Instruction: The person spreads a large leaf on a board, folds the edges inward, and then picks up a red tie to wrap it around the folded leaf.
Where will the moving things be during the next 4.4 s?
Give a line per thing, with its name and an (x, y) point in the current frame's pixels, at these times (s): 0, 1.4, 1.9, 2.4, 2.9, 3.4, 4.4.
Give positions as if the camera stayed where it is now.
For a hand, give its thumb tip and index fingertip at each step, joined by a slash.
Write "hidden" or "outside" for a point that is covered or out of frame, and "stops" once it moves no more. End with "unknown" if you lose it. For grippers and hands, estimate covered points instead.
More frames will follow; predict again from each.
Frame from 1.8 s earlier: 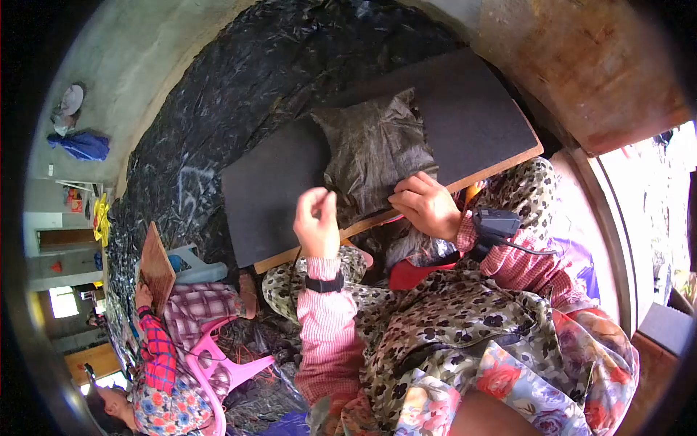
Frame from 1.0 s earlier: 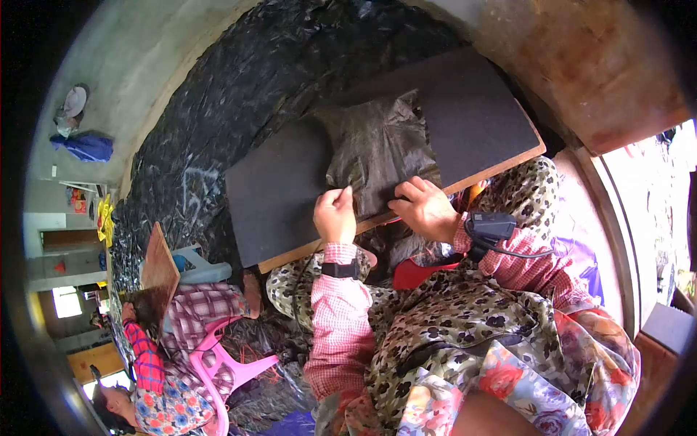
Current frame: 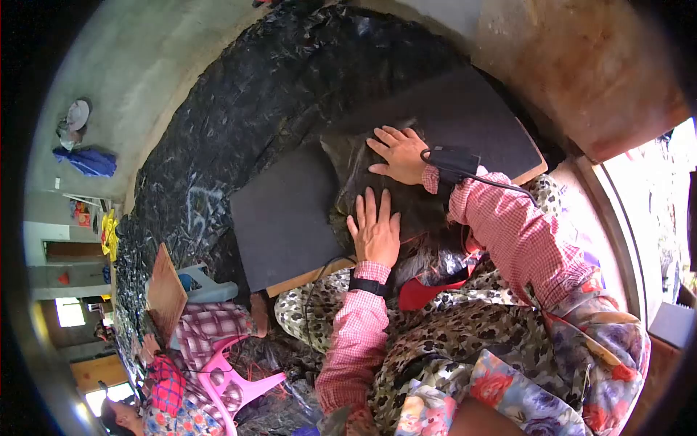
large dark green leaf: (370, 174) (378, 184) (379, 175) (385, 147) (374, 196) stops
left hand: (395, 216)/(383, 192) (396, 250)/(394, 231) (381, 238)/(383, 215) (367, 159)/(358, 165) (337, 237)/(338, 233) (338, 242)/(327, 236) (380, 245)/(376, 231)
right hand: (371, 166)/(371, 138) (436, 230)/(429, 215) (419, 231)/(402, 213) (462, 216)/(462, 198) (465, 200)/(464, 187) (415, 193)/(410, 184) (418, 229)/(409, 217)

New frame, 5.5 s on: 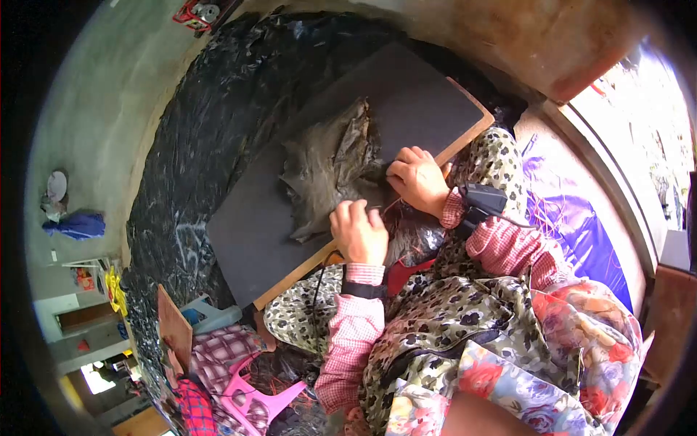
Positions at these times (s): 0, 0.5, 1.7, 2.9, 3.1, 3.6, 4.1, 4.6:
large dark green leaf: (332, 169) (338, 163) (340, 163) (347, 154) (347, 155) (344, 152) (347, 155) (335, 167)
left hand: (376, 208)/(363, 203) (357, 208)/(351, 204) (364, 207)/(360, 200) (323, 194)/(321, 187) (340, 203)/(337, 192) (328, 192)/(323, 182) (344, 203)/(344, 180) (379, 235)/(382, 202)
right hand: (390, 183)/(392, 173) (367, 192)/(360, 197) (381, 201)/(366, 191) (361, 208)/(364, 199) (370, 189)/(370, 197) (381, 175)/(378, 184) (372, 185)/(369, 193) (382, 189)/(373, 168)

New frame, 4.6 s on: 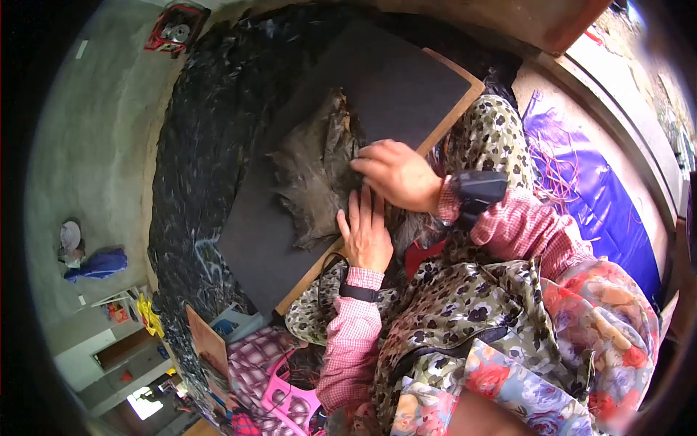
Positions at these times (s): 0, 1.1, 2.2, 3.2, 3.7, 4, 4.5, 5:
large dark green leaf: (319, 169) (304, 181) (301, 177) (317, 170) (317, 170) (317, 170) (314, 158) (308, 167)
left hand: (380, 227)/(377, 194) (324, 239)/(313, 225) (361, 203)/(338, 182) (328, 255)/(302, 240) (395, 274)/(396, 267) (366, 236)/(357, 229) (337, 198)/(333, 194) (375, 208)/(361, 189)
right hand: (371, 183)/(357, 164) (352, 237)/(318, 218) (316, 161)/(298, 144) (347, 65)/(345, 53) (431, 108)/(432, 107) (390, 181)/(380, 170) (358, 190)/(355, 188) (363, 185)/(352, 170)

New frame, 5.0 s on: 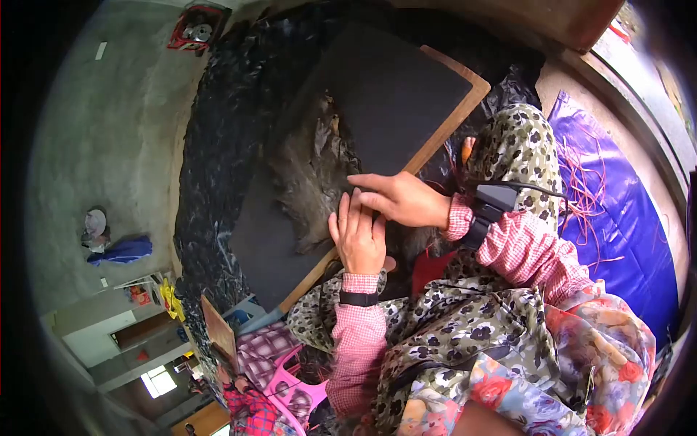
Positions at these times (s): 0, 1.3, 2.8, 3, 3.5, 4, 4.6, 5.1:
large dark green leaf: (314, 174) (312, 178) (312, 178) (312, 178) (312, 178) (312, 178) (314, 175) (298, 170)
red tie: hidden (569, 186) (327, 340) (326, 288) (317, 252) (287, 262) stops
left hand: (382, 217)/(368, 197) (391, 274)/(389, 264) (349, 289)/(348, 282) (321, 273)/(319, 266) (300, 254)/(300, 244) (316, 240)/(301, 223) (332, 224)/(327, 211) (280, 209)/(280, 196)
right hand: (366, 196)/(357, 179) (571, 188)/(572, 187) (420, 229)/(392, 233) (416, 191)/(401, 197) (412, 179)/(404, 180) (412, 182)/(401, 183) (398, 185)/(389, 187) (374, 178)/(366, 176)

